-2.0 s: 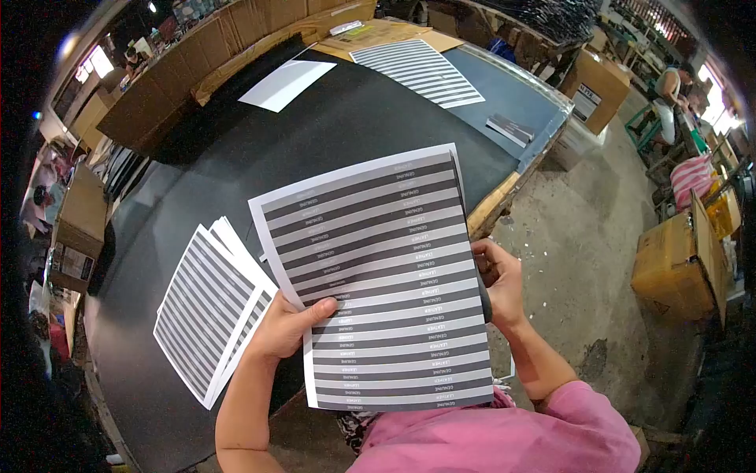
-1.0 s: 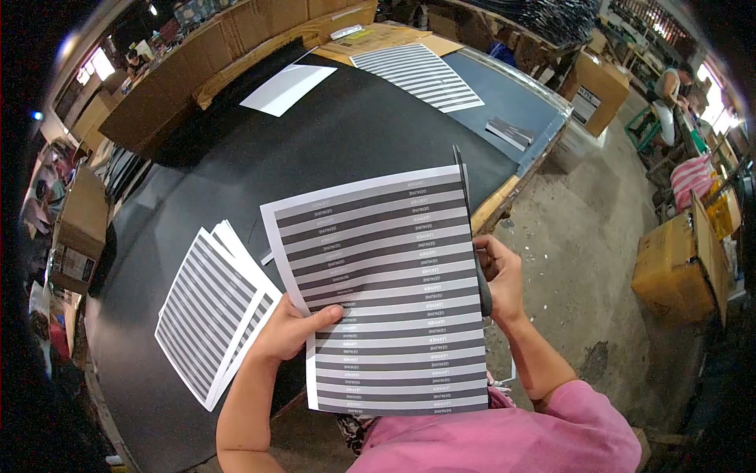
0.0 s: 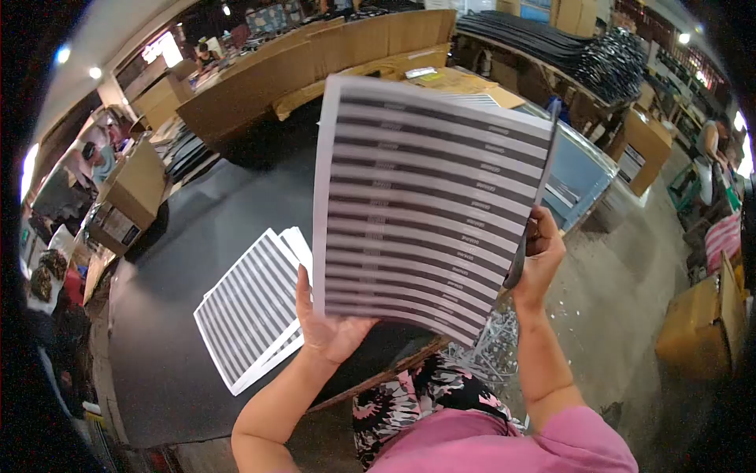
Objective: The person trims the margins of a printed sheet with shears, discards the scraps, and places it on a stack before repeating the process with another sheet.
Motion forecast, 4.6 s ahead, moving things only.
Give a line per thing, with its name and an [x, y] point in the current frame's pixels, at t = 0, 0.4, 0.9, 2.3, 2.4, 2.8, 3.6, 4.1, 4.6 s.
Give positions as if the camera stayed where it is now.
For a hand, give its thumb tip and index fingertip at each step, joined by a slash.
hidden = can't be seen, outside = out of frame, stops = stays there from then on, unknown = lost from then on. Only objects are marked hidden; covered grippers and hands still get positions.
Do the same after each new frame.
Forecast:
black and white striped printed sheet: [419, 207] [430, 231] [393, 211] [413, 238] [411, 232] [408, 241] stops
large dark-handled shears: [529, 225] [521, 192] [524, 284] [513, 343] [506, 342] [510, 334] stops
left hand: [295, 268]/[360, 252] [347, 290]/[378, 279] [348, 278]/[345, 263] [350, 270]/[353, 266] [348, 268]/[351, 266] [337, 270]/[335, 260] [335, 268]/[332, 259] [336, 268]/[335, 260] [339, 267]/[341, 264]
right hand: [499, 229]/[518, 207] [475, 233]/[495, 207] [498, 304]/[510, 289] [498, 372]/[487, 342] [497, 373]/[481, 346] [488, 369]/[496, 342] stops

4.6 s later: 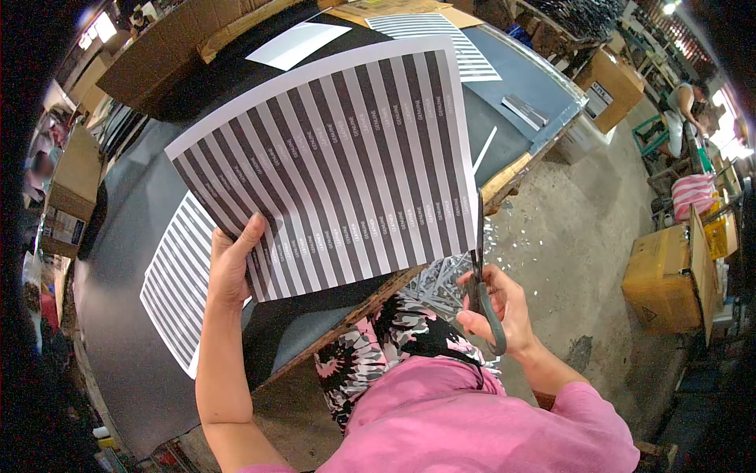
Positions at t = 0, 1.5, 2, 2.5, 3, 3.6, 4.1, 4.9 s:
black and white striped printed sheet: [338, 171] [338, 171] [339, 173] [341, 181] [366, 197] stops
large dark-handled shears: [478, 277] [481, 273] [480, 274] [480, 268] [496, 280] [497, 284] [498, 293] [498, 295]
left hand: [259, 213]/[264, 208] [260, 213]/[264, 207] [260, 213]/[267, 209] [267, 218]/[268, 211] [285, 227]/[289, 223] stops
right hand: [457, 318]/[466, 283] [458, 309]/[472, 285] [458, 306]/[471, 288] [466, 301]/[481, 277] [473, 293]/[483, 267] [472, 287]/[482, 269] stops

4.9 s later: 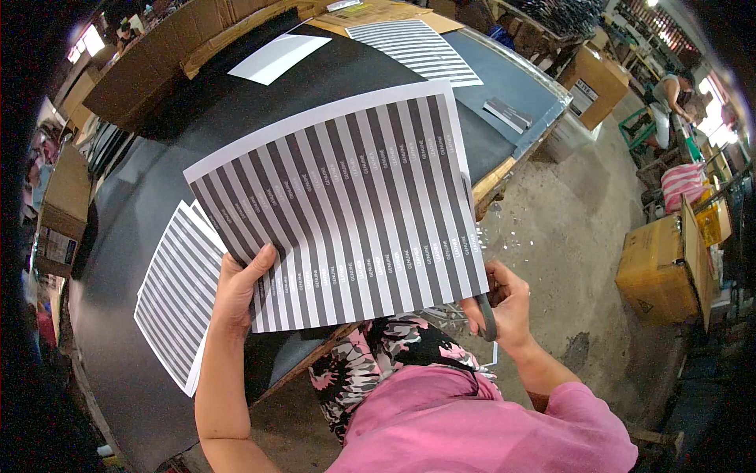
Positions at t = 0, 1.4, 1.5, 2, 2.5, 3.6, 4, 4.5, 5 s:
black and white striped printed sheet: [348, 210] [365, 225] [365, 225] [365, 226] [367, 226] [372, 243] [370, 242] [372, 233] [352, 183]
large dark-handled shears: [486, 304] [498, 298] [498, 298] [497, 307] [497, 310] [501, 271] [498, 270] [496, 269] [446, 221]
left hand: [271, 246]/[273, 240] [285, 254]/[284, 243] [285, 255]/[284, 244] [288, 257]/[285, 244] [288, 256]/[286, 245] [296, 268]/[295, 253] [295, 269]/[294, 253] [290, 261]/[287, 244] [230, 245]/[268, 241]
right hand: [458, 297]/[469, 284] [465, 275]/[476, 249] [465, 274]/[476, 250] [465, 275]/[476, 250] [464, 276]/[475, 252] [469, 260]/[481, 233] [469, 259]/[480, 234] [469, 255]/[479, 230] [410, 236]/[439, 188]

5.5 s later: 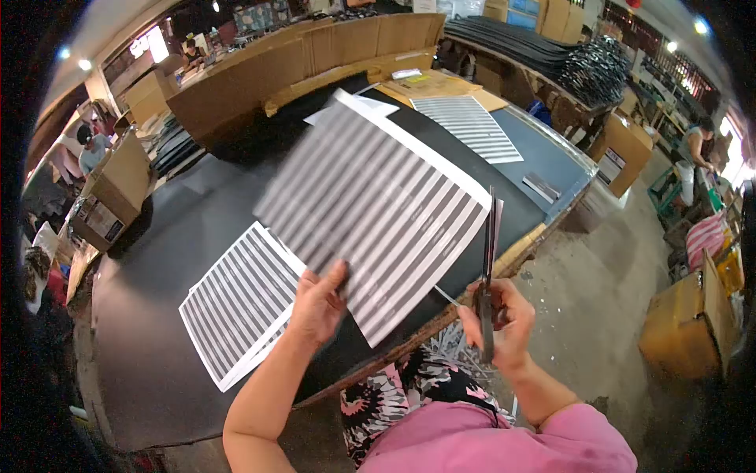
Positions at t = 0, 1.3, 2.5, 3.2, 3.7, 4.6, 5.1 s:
black and white striped printed sheet: [372, 215] [368, 220] [377, 224] [376, 227] [377, 227] [378, 231] [379, 234]
large dark-handled shears: [486, 287] [476, 333] [481, 325] stops
right hand: [460, 311]/[474, 291] [465, 364]/[456, 344] [467, 357]/[472, 336] stops

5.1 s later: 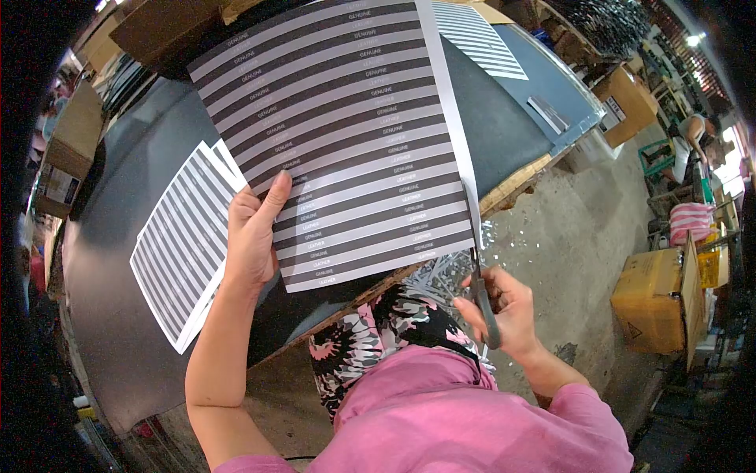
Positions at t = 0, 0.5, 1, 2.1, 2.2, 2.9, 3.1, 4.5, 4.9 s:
black and white striped printed sheet: [347, 144] [372, 155] [372, 158] [377, 167] [387, 171] [382, 169] [382, 168] [403, 188] [402, 187]
large dark-handled shears: [477, 272] [485, 263] [487, 264] [485, 263] [491, 269] [493, 279] [493, 282] [508, 274] [508, 272]
left hand: [285, 173]/[293, 171] [307, 189]/[312, 187] [308, 186]/[313, 184] [314, 194]/[316, 195] [319, 199]/[324, 199] [320, 200]/[329, 200] [320, 197]/[329, 199] [341, 214]/[347, 210] [338, 214]/[345, 211]
right hand: [457, 306]/[469, 287] [465, 293]/[474, 272] [464, 291]/[473, 272] [460, 294]/[470, 271] [463, 289]/[473, 259] [463, 275]/[478, 240] [464, 274]/[476, 239] [474, 245]/[487, 217] [475, 246]/[487, 214]

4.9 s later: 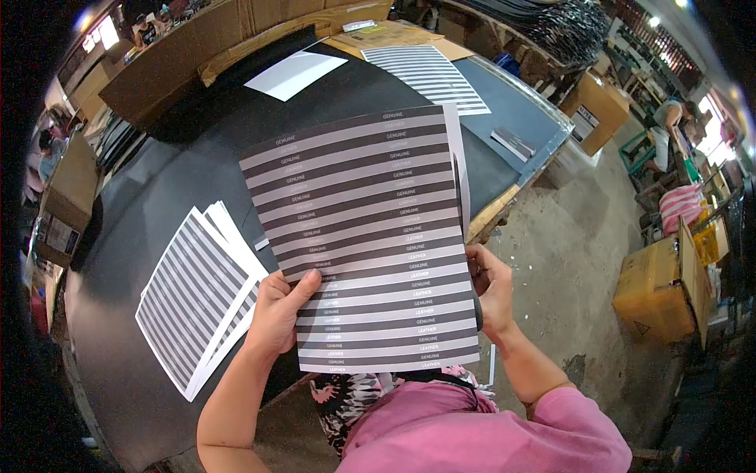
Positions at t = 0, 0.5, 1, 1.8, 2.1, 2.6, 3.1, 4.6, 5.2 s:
black and white striped printed sheet: [370, 244] [369, 245] [371, 247] [383, 260] [383, 261] [385, 264] [390, 275] [304, 301] [305, 302]
large dark-handled shears: [477, 307] [477, 309] [479, 301] [483, 287] [483, 287] [483, 285] [485, 253] [436, 316] [433, 311]
left hand: [315, 274]/[323, 269] [315, 273]/[325, 270] [318, 274]/[328, 273] [330, 284]/[339, 280] [329, 284]/[338, 280] [332, 286]/[339, 283] [339, 292]/[342, 295] [253, 291]/[256, 278] [255, 291]/[257, 277]
right hand: [442, 288]/[453, 257] [443, 284]/[453, 260] [444, 285]/[454, 264] [449, 264]/[461, 239] [451, 263]/[461, 239] [458, 261]/[465, 245] [460, 259]/[471, 241] [438, 358]/[444, 331] [436, 350]/[440, 329]

